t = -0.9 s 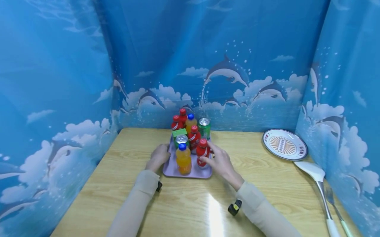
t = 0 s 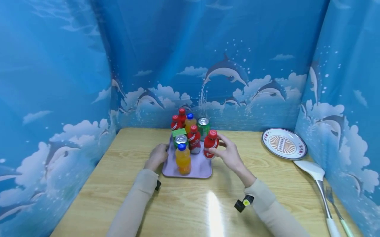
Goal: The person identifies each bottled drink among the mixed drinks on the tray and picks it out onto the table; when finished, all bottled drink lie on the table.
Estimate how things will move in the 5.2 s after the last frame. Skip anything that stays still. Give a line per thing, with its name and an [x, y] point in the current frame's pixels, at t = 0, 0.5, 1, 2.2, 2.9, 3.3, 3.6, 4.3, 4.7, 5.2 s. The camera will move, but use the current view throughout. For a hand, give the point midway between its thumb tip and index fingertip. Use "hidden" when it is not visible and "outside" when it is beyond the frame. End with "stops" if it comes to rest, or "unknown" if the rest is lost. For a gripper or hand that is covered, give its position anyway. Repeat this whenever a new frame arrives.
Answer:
red and white drink bottle: [211, 144] [222, 130] [222, 124] stops
right hand: [211, 141] [223, 125] [224, 120] [224, 120] [222, 115] [200, 128] [194, 135] [193, 135] [194, 136] [199, 132]

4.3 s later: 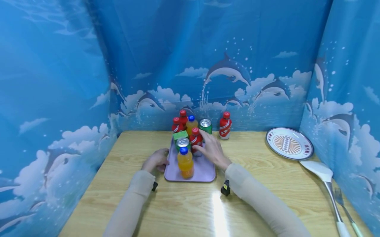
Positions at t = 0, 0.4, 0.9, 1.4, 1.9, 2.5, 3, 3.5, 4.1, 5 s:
red and white drink bottle: [196, 142] [197, 142] [201, 138] [205, 137] [215, 134] [232, 129] [238, 125] stops
right hand: [195, 138] [196, 138] [201, 134] [204, 134] [215, 130] [233, 122] [240, 119] [241, 118] [240, 119] [244, 117]

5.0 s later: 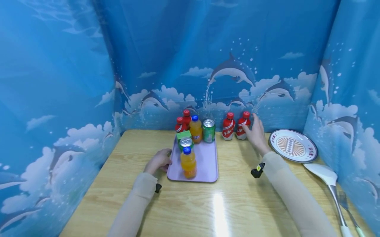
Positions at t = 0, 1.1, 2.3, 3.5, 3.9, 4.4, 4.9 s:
orange soda bottle with blue cap: [188, 163] [188, 163] [188, 163] [193, 156] [201, 151] [216, 145] [231, 138]
right hand: [248, 118] [195, 149] [187, 158] [192, 150] [201, 144] [217, 137] [234, 130]

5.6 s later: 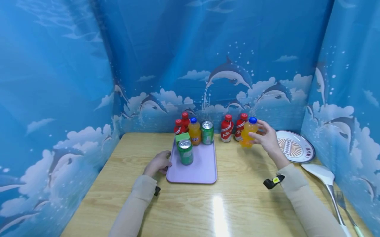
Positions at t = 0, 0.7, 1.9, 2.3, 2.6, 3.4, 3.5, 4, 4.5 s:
orange soda bottle with blue cap: [249, 133] [257, 129] stops
right hand: [252, 125] [261, 121] [262, 121] [267, 118] [255, 117] [210, 120] [206, 121] [196, 124] [194, 125]

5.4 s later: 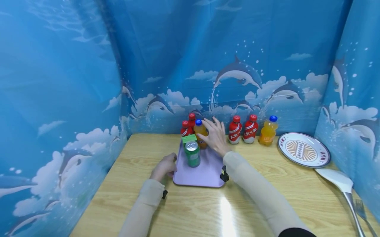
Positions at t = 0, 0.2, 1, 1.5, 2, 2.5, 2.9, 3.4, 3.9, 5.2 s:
orange soda bottle with blue cap: [201, 134] [201, 133] [205, 128] [210, 127] [226, 128] [235, 133] [236, 138] stops
right hand: [200, 128] [200, 127] [203, 121] [210, 119] [226, 119] [236, 125] [237, 130] [238, 133] [238, 134] [199, 125]

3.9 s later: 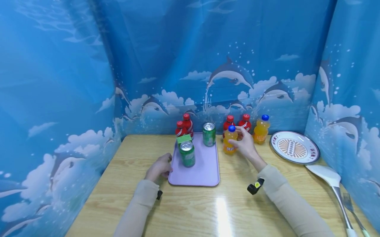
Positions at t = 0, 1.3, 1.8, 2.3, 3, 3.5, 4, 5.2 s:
red and white drink bottle: [180, 130] [180, 130] [180, 130] [180, 130] [181, 130] [180, 129] [178, 125] [187, 122]
right hand: [232, 133] [194, 125] [185, 126] [180, 127] [179, 128] [178, 126] [176, 120] [185, 114]

